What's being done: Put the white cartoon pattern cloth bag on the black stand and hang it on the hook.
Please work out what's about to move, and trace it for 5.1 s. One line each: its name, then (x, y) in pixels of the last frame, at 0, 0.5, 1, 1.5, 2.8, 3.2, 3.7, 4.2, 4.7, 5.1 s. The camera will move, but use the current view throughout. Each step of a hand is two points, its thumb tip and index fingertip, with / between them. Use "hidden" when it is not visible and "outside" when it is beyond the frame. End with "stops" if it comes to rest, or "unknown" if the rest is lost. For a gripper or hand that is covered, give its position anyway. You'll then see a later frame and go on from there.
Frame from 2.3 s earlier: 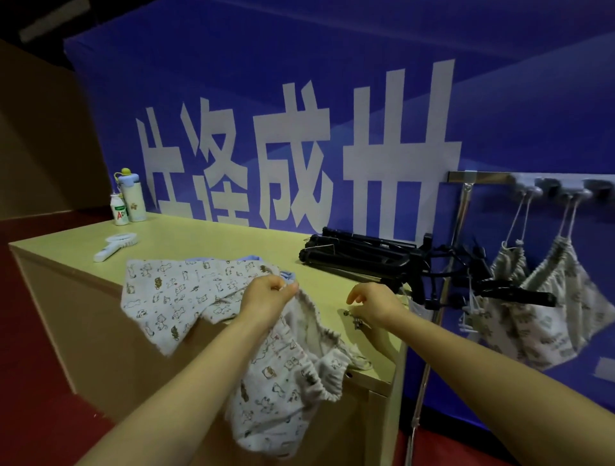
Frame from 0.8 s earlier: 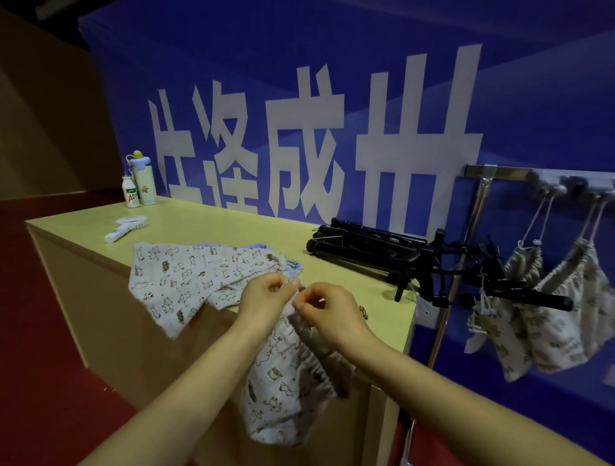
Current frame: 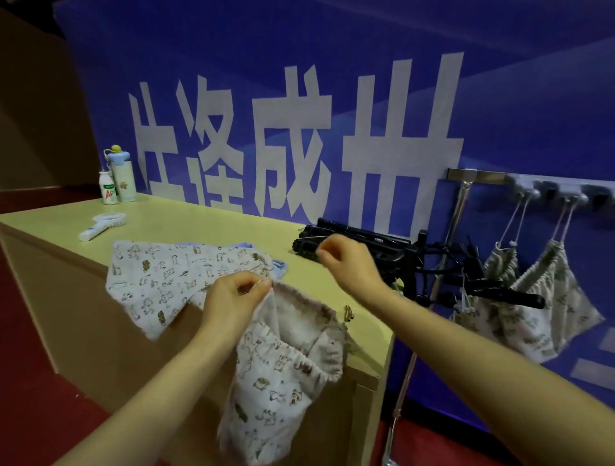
white cartoon pattern cloth bag: (279, 375) (286, 343) (284, 337) (234, 350) (262, 382) (287, 389) (446, 457) outside outside outside
black T-handled stand (hand pump): (370, 257) (356, 257) (349, 244) (338, 248) (250, 255) (248, 271) (380, 295) outside outside (574, 318)
left hand: (268, 277)/(269, 294) (289, 271)/(286, 288) (276, 267)/(276, 285) (223, 260)/(226, 274) (219, 267)/(237, 275) (221, 262)/(241, 261) unknown
right hand: (317, 249)/(317, 252) (350, 263)/(350, 252) (357, 253)/(354, 241) (356, 261)/(346, 234) (277, 300)/(294, 280) (324, 265)/(333, 281) (440, 204)/(458, 225) outside outside outside

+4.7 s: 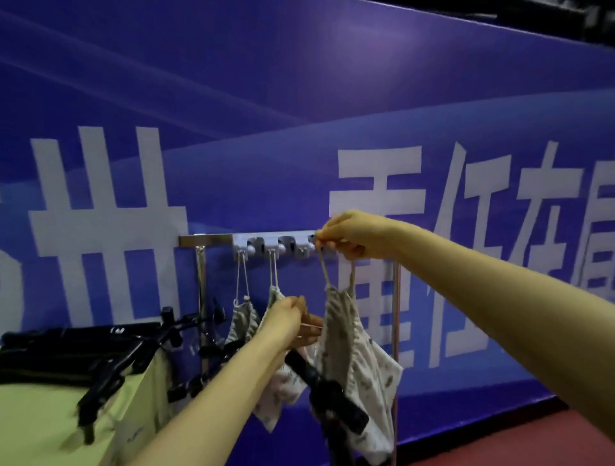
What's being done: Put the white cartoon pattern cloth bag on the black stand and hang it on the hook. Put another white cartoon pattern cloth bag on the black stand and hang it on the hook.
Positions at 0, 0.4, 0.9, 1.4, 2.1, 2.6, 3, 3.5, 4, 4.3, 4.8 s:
white cartoon pattern cloth bag: (360, 380) (332, 335) (307, 319) (296, 336) (256, 360) stops
black T-handled stand (hand pump): (327, 396) (295, 348) (308, 347) (305, 338) (293, 335) stops
left hand: (302, 295)/(311, 309) (310, 282)/(316, 289) (296, 285)/(300, 291) (273, 280)/(279, 287) outside outside outside outside outside outside outside
right hand: (318, 233)/(321, 245) (304, 237)/(306, 246) (304, 240)/(308, 249) (286, 228)/(296, 244) outside outside outside outside/(20, 462) outside outside outside

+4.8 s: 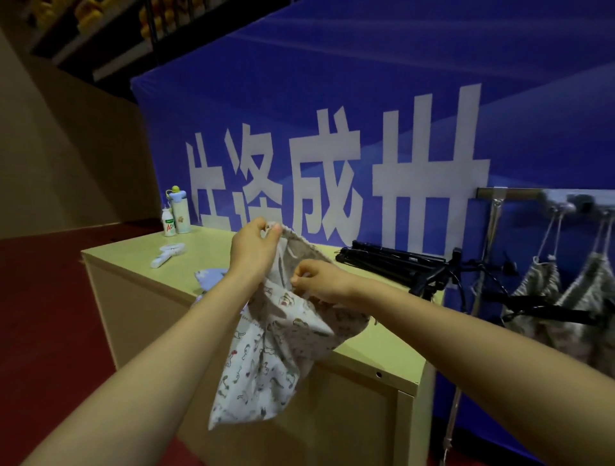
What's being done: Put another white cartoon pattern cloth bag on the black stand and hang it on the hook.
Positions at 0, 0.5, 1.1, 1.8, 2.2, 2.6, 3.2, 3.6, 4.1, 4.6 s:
white cartoon pattern cloth bag: (279, 336) (295, 344) (323, 340) (326, 337) (322, 334) (289, 341) (253, 343) (280, 330) (309, 342) (294, 330)
black T-handled stand (hand pump): (384, 266) (384, 266) (383, 264) (381, 268) (379, 261) (356, 240) (334, 254) (332, 271) (320, 261) (279, 232)
left hand: (277, 218)/(274, 230) (290, 230)/(294, 239) (318, 258)/(313, 272) (317, 265)/(305, 274) (310, 262)/(303, 274) (265, 256)/(266, 274) (243, 246)/(237, 262) (286, 231)/(283, 243) (339, 269)/(328, 252) (301, 228)/(283, 227)
right hand: (290, 276)/(293, 286) (304, 278)/(306, 290) (378, 261)/(388, 267) (394, 278)/(398, 275) (389, 264)/(396, 261) (382, 249)/(387, 238) (387, 249)/(380, 230) (362, 264)/(353, 246) (331, 243)/(317, 235) (357, 293)/(367, 298)

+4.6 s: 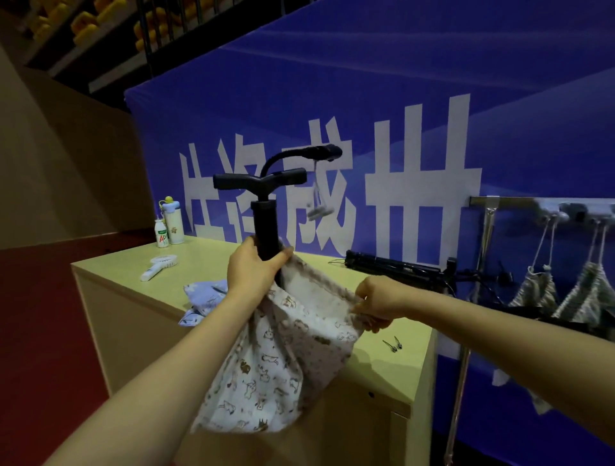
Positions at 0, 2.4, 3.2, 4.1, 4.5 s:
white cartoon pattern cloth bag: (279, 351) outside outside outside outside
black T-handled stand (hand pump): (268, 245) outside outside outside outside
left hand: (288, 242)/(271, 241) outside outside outside (552, 261)/(567, 286)
right hand: (347, 308)/(357, 313) outside outside outside outside/(614, 220)

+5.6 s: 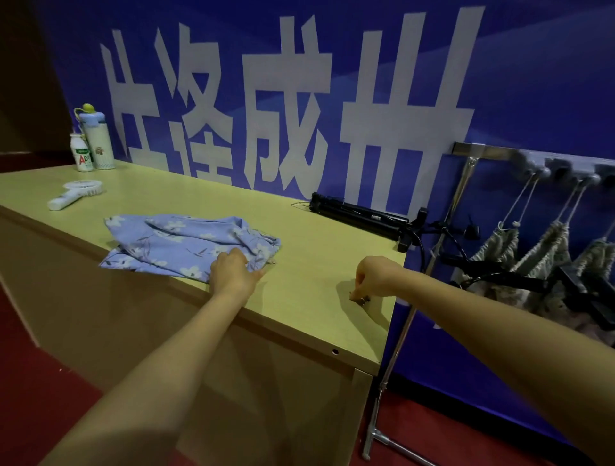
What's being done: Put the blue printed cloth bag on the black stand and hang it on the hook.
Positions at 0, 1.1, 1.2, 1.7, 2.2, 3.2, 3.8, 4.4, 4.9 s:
blue floral cloth bag: (187, 244) (174, 241) (167, 241) (211, 255) (248, 342) (284, 377) (295, 347) (306, 312) (304, 297)
small metal needle: (362, 300) (334, 257) (331, 253) hidden hidden hidden hidden hidden hidden
left hand: (262, 266)/(242, 264) (203, 230)/(210, 234) (194, 222)/(199, 223) (230, 172)/(217, 195) (283, 176)/(272, 203) (269, 185)/(257, 216) (277, 197)/(261, 220) (290, 232)/(283, 245) (295, 236)/(293, 246)
right hand: (348, 293)/(357, 287) (330, 249)/(328, 259) (325, 245)/(321, 255) (258, 217)/(259, 225) (301, 172)/(305, 191) (284, 267)/(291, 277) (302, 228)/(303, 246) (365, 225)/(373, 220) (367, 228)/(377, 220)

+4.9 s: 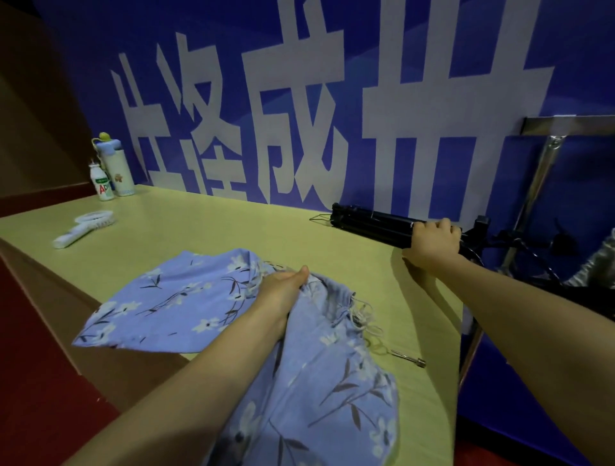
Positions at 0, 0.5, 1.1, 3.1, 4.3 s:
blue floral cloth bag: (312, 384) (314, 373) (233, 399) (219, 442) (270, 440)
black T-handled stand (hand pump): (394, 233) (391, 242) (368, 206) (175, 267) (198, 261)
left hand: (308, 268)/(305, 283) (300, 266)/(300, 283) (174, 254)/(180, 276) (198, 178)/(217, 187) (167, 249)/(184, 244)
right hand: (407, 245)/(418, 232) (395, 256)/(411, 251) (406, 234)/(413, 205) (213, 233)/(142, 201) (270, 307)/(256, 264)

